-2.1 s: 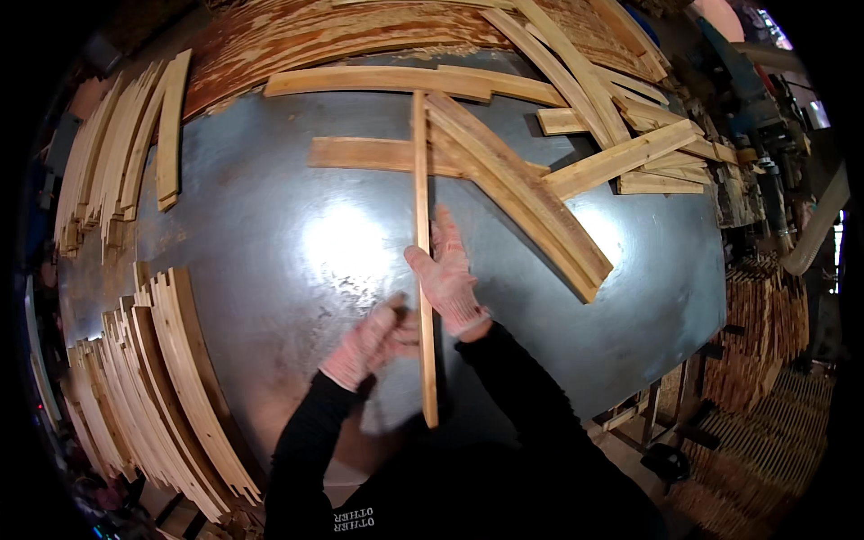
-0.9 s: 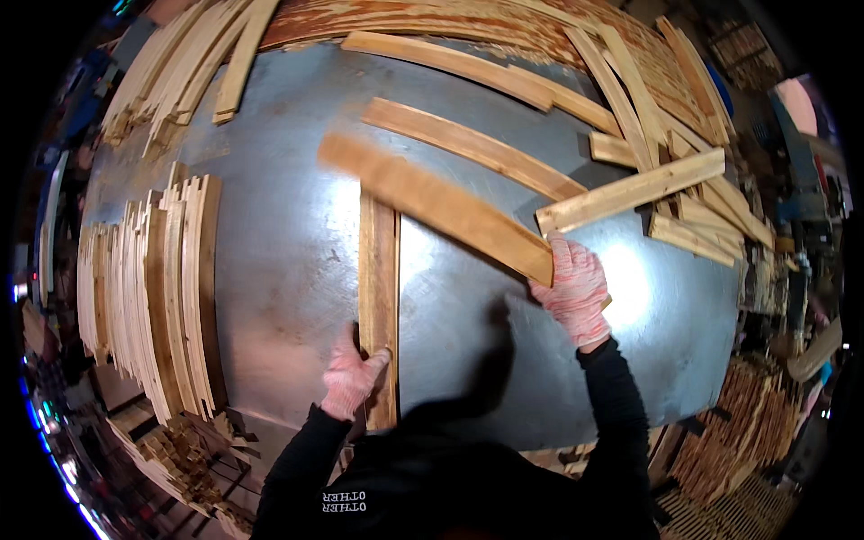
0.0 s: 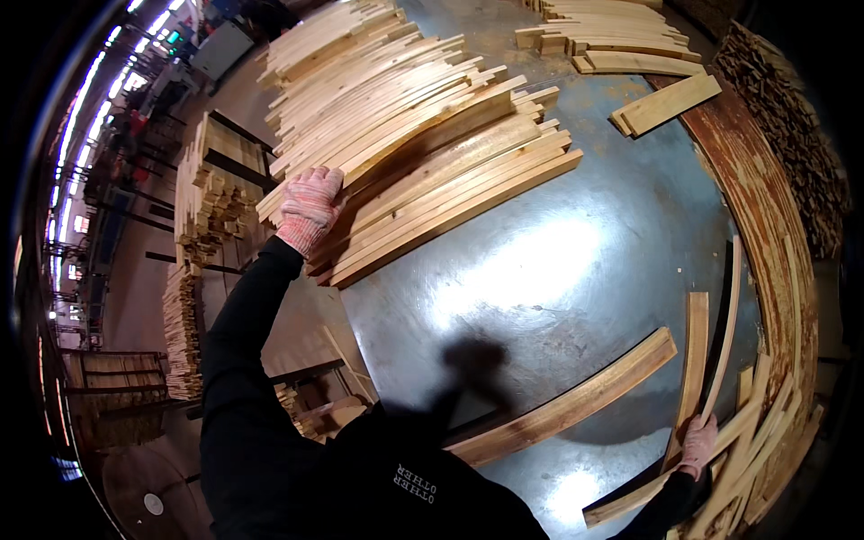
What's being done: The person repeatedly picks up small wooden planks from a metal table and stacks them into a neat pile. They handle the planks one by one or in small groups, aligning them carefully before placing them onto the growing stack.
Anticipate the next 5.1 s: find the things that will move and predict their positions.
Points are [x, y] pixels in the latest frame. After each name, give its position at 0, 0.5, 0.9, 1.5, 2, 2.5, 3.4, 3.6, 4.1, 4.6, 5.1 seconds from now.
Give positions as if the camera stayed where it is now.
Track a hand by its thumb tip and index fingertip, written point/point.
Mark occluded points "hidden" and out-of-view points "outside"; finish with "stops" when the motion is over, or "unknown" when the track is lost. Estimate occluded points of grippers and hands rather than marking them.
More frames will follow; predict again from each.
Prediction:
pair of wooden planks: [581, 401] [581, 401] [581, 401] [581, 401] [581, 401] [581, 401] [581, 401] [581, 401] [618, 363] [586, 356] [597, 388]
brown-edged wooden plank: [391, 142] [410, 157] [411, 151] hidden hidden hidden hidden hidden hidden hidden hidden
long wooden plank: [725, 344] [601, 205] [541, 205] [522, 343] outside outside hidden hidden hidden hidden hidden
long wooden plank: hidden hidden hidden hidden [628, 528] [705, 432] [589, 468] [605, 402] [625, 332] [591, 338] hidden
knotty wooden plank: hidden hidden hidden hidden [647, 433] [647, 433] [647, 433] [637, 453] [625, 440] [636, 428] [674, 374]
left hand: [343, 194]/[337, 177] [372, 226]/[364, 179] [355, 204]/[351, 148] [501, 321]/[544, 312] [524, 517]/[560, 503] [589, 429]/[609, 410] [472, 462]/[520, 459] [466, 433]/[482, 407] [527, 409]/[535, 354] [516, 401]/[526, 362] [564, 420]/[582, 375]
right hand: [698, 417]/[712, 413] [518, 256]/[521, 238] [454, 230]/[465, 214] [532, 477]/[558, 455] outside outside outside [569, 496]/[608, 501] [555, 457]/[576, 441] [577, 468]/[580, 456] [643, 484]/[659, 470]

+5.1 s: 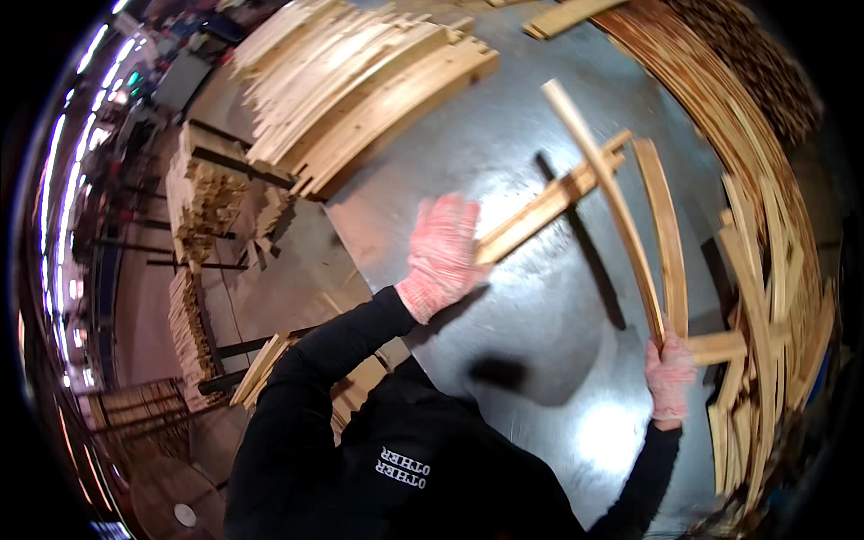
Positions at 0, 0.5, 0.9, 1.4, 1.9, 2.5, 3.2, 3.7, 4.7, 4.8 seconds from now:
pair of wooden planks: [520, 229] [532, 208] stops
knotty wooden plank: [624, 216] [366, 112] hidden hidden hidden hidden hidden hidden hidden hidden
wooden plank: hidden [738, 292] [695, 192] [612, 282] [562, 210] [554, 219] [554, 219] [554, 219] hidden hidden
wooden plank: hidden hidden hidden [703, 337] [645, 330] [548, 228] [528, 217] [528, 230] hidden hidden
pale wooden plank: [715, 348] [715, 348] [715, 348] [715, 348] [715, 348] [715, 348] [715, 348] [628, 328] [587, 320] [558, 277]
two wooden planks: hidden hidden hidden hidden hidden hidden [752, 271] [752, 271] [699, 310] [674, 325]
left hand: [495, 268]/[481, 207] [369, 126]/[356, 100] [443, 146]/[436, 108] [575, 305]/[571, 292] [521, 257]/[513, 233] [504, 280]/[502, 220] [470, 267]/[474, 209] [577, 341]/[569, 333] [526, 354]/[513, 347] [500, 328]/[487, 319]
right hand: [645, 342]/[657, 320] [722, 299]/[747, 259] [691, 213]/[689, 214] [696, 353]/[729, 316] [648, 401]/[647, 398] [585, 261]/[598, 252] [651, 305]/[680, 322] [619, 366]/[636, 345] [675, 342]/[679, 327] [639, 358]/[641, 346]

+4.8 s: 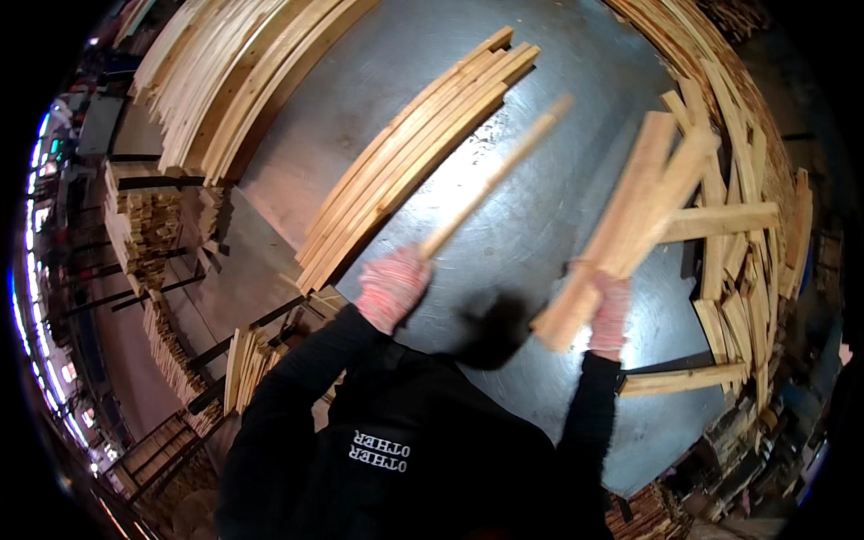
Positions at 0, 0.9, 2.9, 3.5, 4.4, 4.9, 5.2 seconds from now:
pale wooden plank: [479, 193] [467, 151] hidden hidden hidden hidden hidden
two wooden planks: [628, 227] [386, 114] stops
pair of knotty planks: hidden [738, 229] [519, 206] [454, 174] [454, 174] [454, 174] hidden
pair of wooden planks: hidden hidden [586, 209] [555, 171] [541, 184] [537, 196] [482, 169]
two pale wooden planks: hidden hidden [679, 280] [622, 217] [655, 226] [594, 249] [507, 163]
left hand: [428, 264]/[412, 257] [421, 213]/[418, 155] [523, 216]/[502, 183] [548, 241]/[517, 194] [521, 243]/[520, 213] [499, 261]/[491, 209] [430, 279]/[451, 252]
right hand: [595, 269]/[596, 255] [641, 199]/[688, 225] [554, 256]/[565, 239] [615, 216]/[638, 225] [629, 247]/[674, 228] [588, 266]/[599, 243] [440, 232]/[456, 201]

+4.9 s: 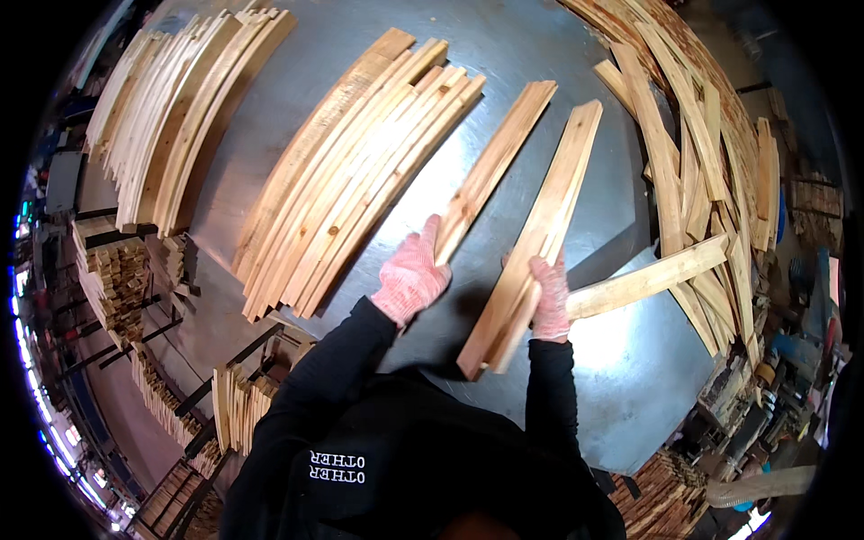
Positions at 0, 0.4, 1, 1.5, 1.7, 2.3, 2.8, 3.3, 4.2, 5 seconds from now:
pair of wooden planks: [473, 196] [400, 182] [318, 138] [193, 118] [195, 114] [198, 86] hidden hidden hidden hidden
two pale wooden planks: [537, 240] [436, 167] [356, 183] [316, 166] [316, 166] hidden hidden hidden hidden hidden
pale wooden plank: hidden [660, 193] [660, 193] [660, 193] [660, 193] [660, 193] [561, 144] [491, 212] [430, 220] [444, 261]
wooden plank: hidden hidden hidden hidden hidden hidden [669, 241] [661, 225] [654, 148] hidden
left hand: [441, 269]/[425, 217] [359, 302]/[380, 271] [267, 217]/[264, 182] [174, 178]/[167, 151] [181, 180]/[172, 149] [166, 174]/[157, 142] [377, 297]/[394, 262] [494, 259]/[485, 249] [402, 263]/[385, 222] [304, 321]/[323, 319]
right hand: [533, 259]/[545, 233] [381, 248]/[394, 214] [323, 198]/[357, 156] [189, 167]/[207, 126] [168, 171]/[177, 132] [202, 158]/[223, 122] [532, 168]/[580, 142] [549, 219]/[555, 199] [632, 85]/[658, 94] [491, 112]/[514, 87]

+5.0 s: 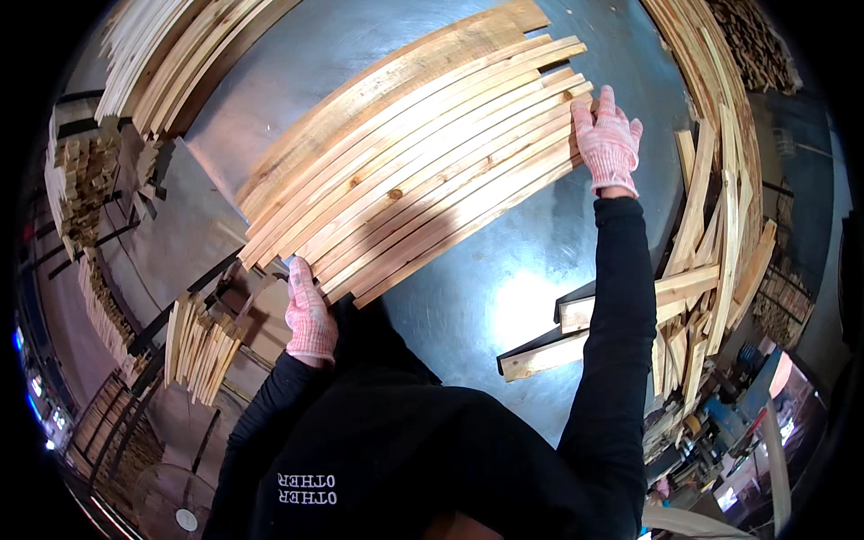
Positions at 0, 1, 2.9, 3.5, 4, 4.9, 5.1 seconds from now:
smooth wooden plank: [448, 202] outside hidden hidden hidden hidden hidden
large bundle of wooden planks: [419, 162] [419, 162] [446, 160] [441, 151] [491, 75] [342, 67] [313, 58]
left hand: [292, 262]/[310, 261] [225, 78]/[212, 24] [327, 102]/[342, 38] [443, 94]/[441, 45] outside [283, 84]/[271, 50] [264, 120]/[255, 76]
right hand: [574, 105]/[602, 91] [467, 117]/[491, 120] [543, 183]/[565, 198] [521, 161]/[555, 149] [576, 103]/[600, 88] [353, 126]/[408, 106] [317, 147]/[363, 104]

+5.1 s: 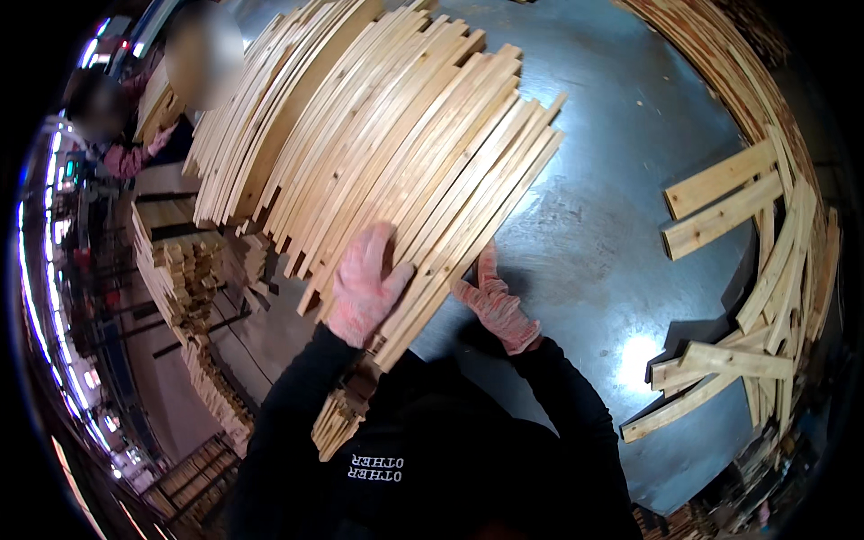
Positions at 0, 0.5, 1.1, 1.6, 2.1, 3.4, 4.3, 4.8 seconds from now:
large bundle of wooden planks: [439, 209] [413, 244] [405, 259] [405, 259] [405, 259] [430, 244] [396, 212] [345, 149]
knotted wooden plank: hidden [465, 263] [469, 255] [470, 247] [328, 185] [472, 233] hidden hidden
left hand: [407, 268]/[389, 229] [343, 329]/[374, 326] [349, 320]/[381, 325] [349, 332]/[375, 326] [134, 282]/[130, 256] [400, 272]/[401, 233] [276, 188]/[249, 152] [265, 146]/[238, 114]
right hand: [455, 283]/[486, 239] [522, 115]/[544, 81] [524, 94]/[559, 73] [530, 97]/[541, 101] [623, 163]/[612, 137] [460, 266]/[472, 254] [432, 243]/[480, 221] [382, 193]/[422, 166]

